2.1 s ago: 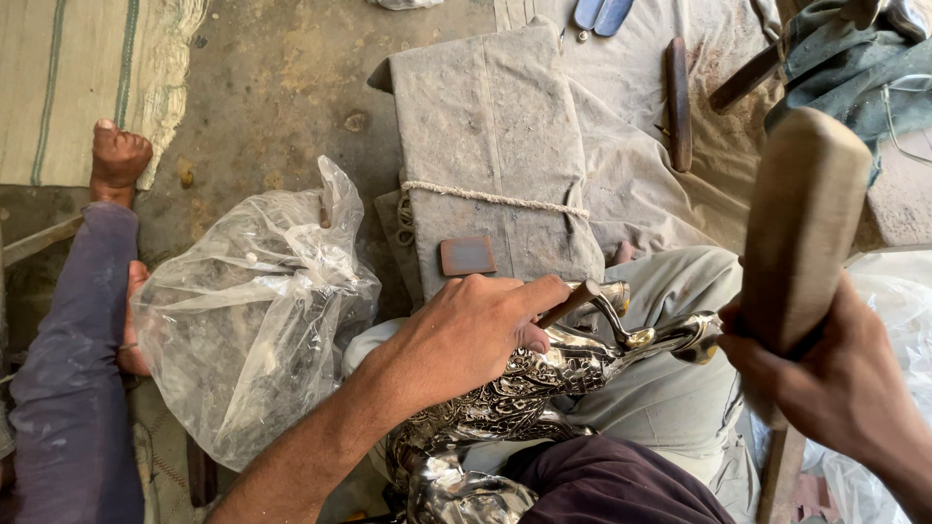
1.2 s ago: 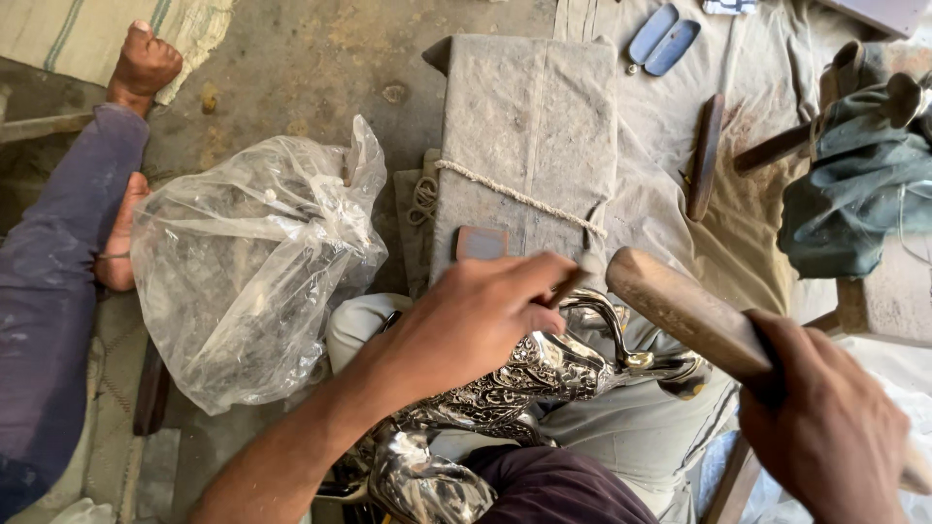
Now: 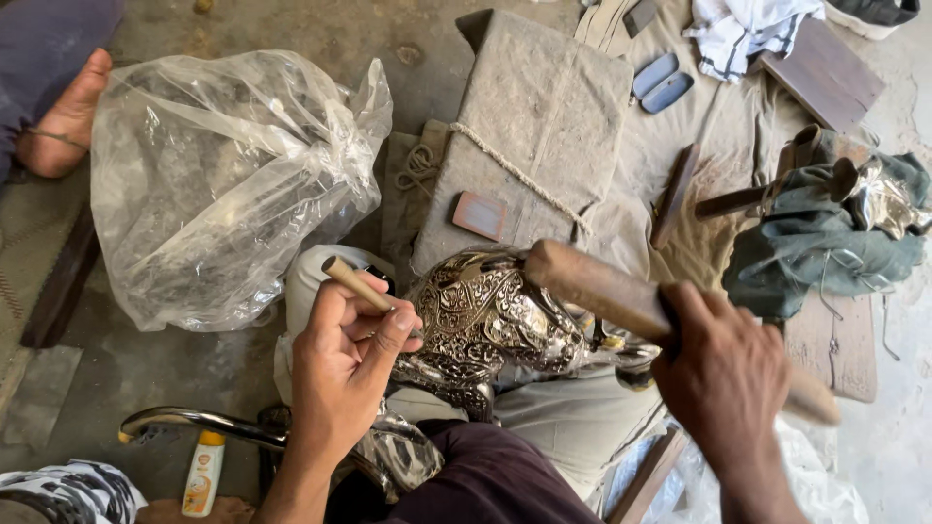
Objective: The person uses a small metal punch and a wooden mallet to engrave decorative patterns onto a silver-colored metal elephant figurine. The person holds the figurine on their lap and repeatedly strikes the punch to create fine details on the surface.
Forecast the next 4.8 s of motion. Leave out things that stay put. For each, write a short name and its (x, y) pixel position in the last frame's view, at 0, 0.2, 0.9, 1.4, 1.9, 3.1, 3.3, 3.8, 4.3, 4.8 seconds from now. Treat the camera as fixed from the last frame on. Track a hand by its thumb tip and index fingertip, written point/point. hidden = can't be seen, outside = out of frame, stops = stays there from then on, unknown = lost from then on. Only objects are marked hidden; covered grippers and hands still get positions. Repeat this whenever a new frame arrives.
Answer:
wooden mallet: (663, 323) (623, 376) (757, 247) (657, 167) (652, 163) (697, 203) (713, 227) (676, 141) (654, 141) (620, 124)
small metal punch: (373, 297) (393, 294) (506, 232) (507, 235) (495, 238) stops
left hand: (404, 314)/(389, 292) (415, 305)/(408, 291) (529, 247)/(509, 230) (526, 256)/(509, 241) (515, 253)/(502, 243) (514, 245)/(499, 235) (516, 244)/(503, 242) (518, 245)/(506, 250) (518, 246)/(506, 243) (517, 247)/(507, 242)
right hand: (668, 327)/(663, 313) (640, 386)/(621, 349) (719, 304)/(767, 256) (682, 152)/(653, 131) (669, 145)/(647, 122) (727, 215)/(704, 172) (719, 222)/(673, 185) (689, 131)/(650, 104) (683, 123)/(641, 97) (674, 140)/(649, 91)

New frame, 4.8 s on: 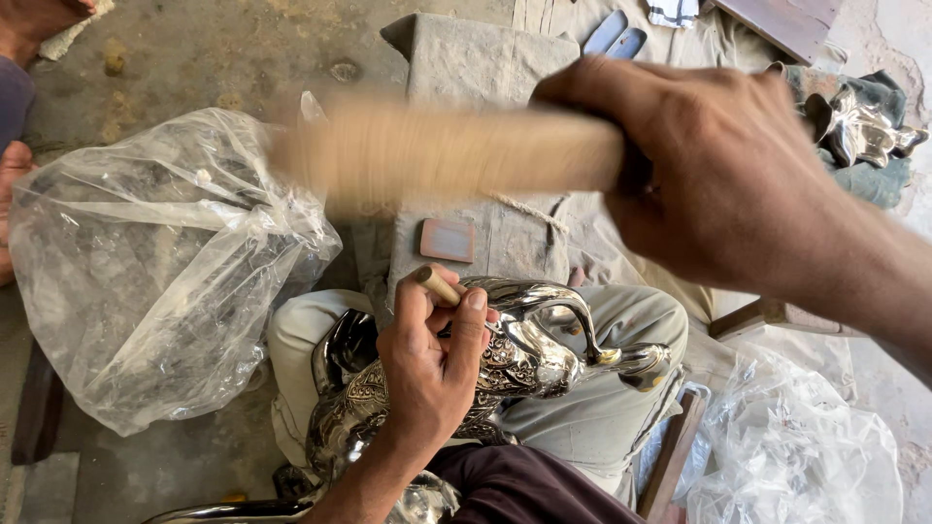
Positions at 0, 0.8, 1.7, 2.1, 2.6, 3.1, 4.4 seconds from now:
wooden mallet: (561, 150) (564, 135) (596, 162) (620, 184) (714, 327) (700, 358) (743, 202)
small metal punch: (449, 295) (449, 296) (458, 301) (481, 299) (239, 422) (290, 474) (496, 287)
left hand: (477, 294)/(466, 288) (475, 294)/(465, 296) (482, 302)/(470, 307) (504, 305)/(496, 300) (254, 411)/(236, 401) (308, 469)/(291, 450) (512, 320)/(503, 282)
right hand: (621, 159)/(584, 110) (610, 151)/(580, 140) (633, 180)/(599, 105) (656, 192)/(645, 159) (677, 341)/(687, 338) (668, 352)/(665, 355) (662, 307)/(691, 276)

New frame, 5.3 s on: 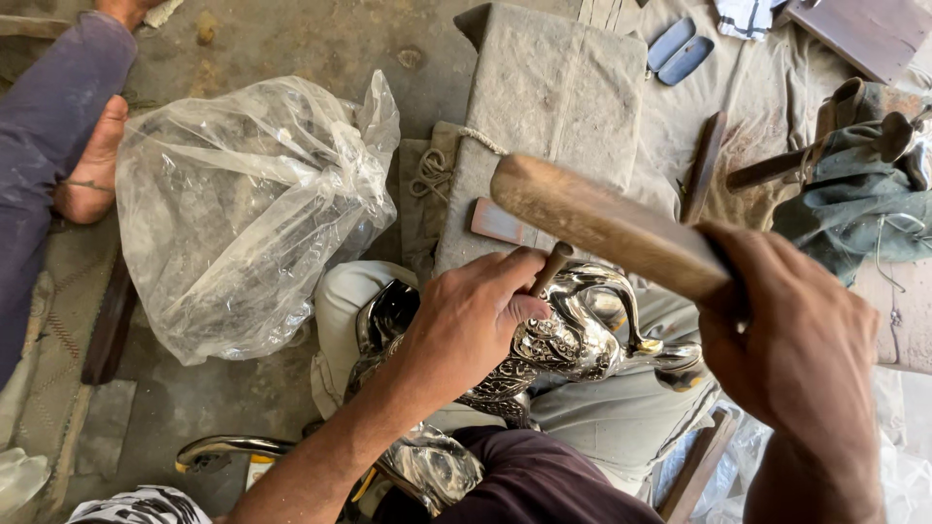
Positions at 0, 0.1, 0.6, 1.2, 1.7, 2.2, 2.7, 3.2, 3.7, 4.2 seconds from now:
wooden mallet: (670, 259) (711, 197) (700, 213) (774, 357) (728, 355) (810, 279) (793, 305) (791, 315) (750, 309) (722, 352)
small metal punch: (545, 277) (541, 272) (538, 274) (338, 350) (331, 365) (326, 379) (321, 391) (435, 425) (397, 347) (417, 329)
silver elephant figurine: (495, 367) (495, 367) (495, 367) (495, 367) (488, 360) (517, 370) (524, 381) (519, 366) (493, 360) (503, 361)
left hand: (543, 299)/(547, 270) (542, 301)/(544, 265) (545, 303)/(542, 262) (363, 352)/(349, 338) (292, 385)/(286, 372) (345, 473)/(360, 436) (343, 397)/(342, 393) (427, 429)/(446, 445) (411, 359)/(411, 342) (432, 334)/(431, 320)
right hand: (698, 281)/(702, 226) (698, 278)/(740, 220) (704, 287)/(740, 224) (721, 385)/(742, 378) (692, 378)/(687, 352) (752, 320)/(742, 305) (735, 342)/(715, 317) (737, 352)/(718, 330) (740, 336)/(710, 339) (695, 361)/(690, 356)

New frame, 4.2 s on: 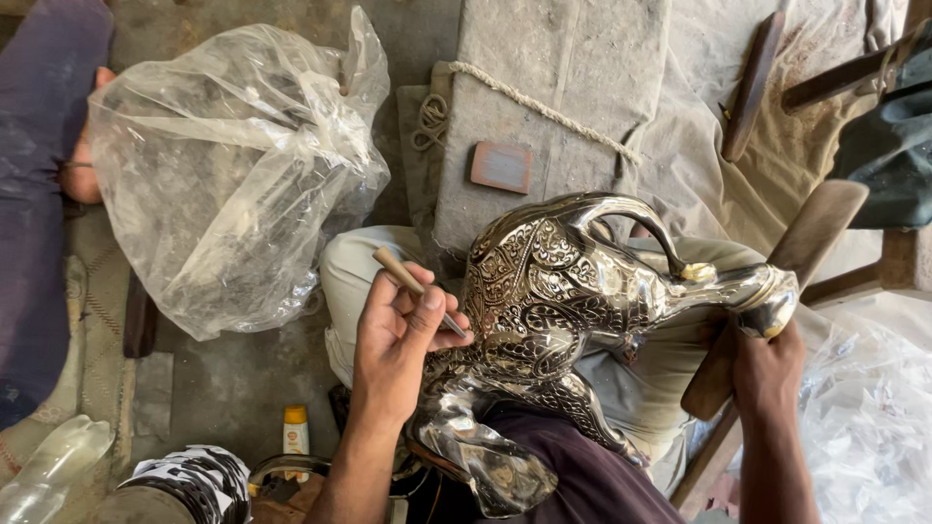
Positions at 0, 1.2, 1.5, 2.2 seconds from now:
wooden mallet: (772, 298) (680, 325) (680, 325) (799, 390)
small metal punch: (419, 291) (586, 480) hidden hidden
small reddish sharpening stone: (501, 167) (501, 167) (501, 167) (483, 96)
left hand: (434, 296)/(434, 281) (550, 400)/(569, 386) (483, 166)/(503, 116) (459, 126)/(480, 49)
right hand: (738, 311)/(733, 305) (600, 471)/(571, 438) (626, 505)/(586, 472) (765, 400)/(820, 400)

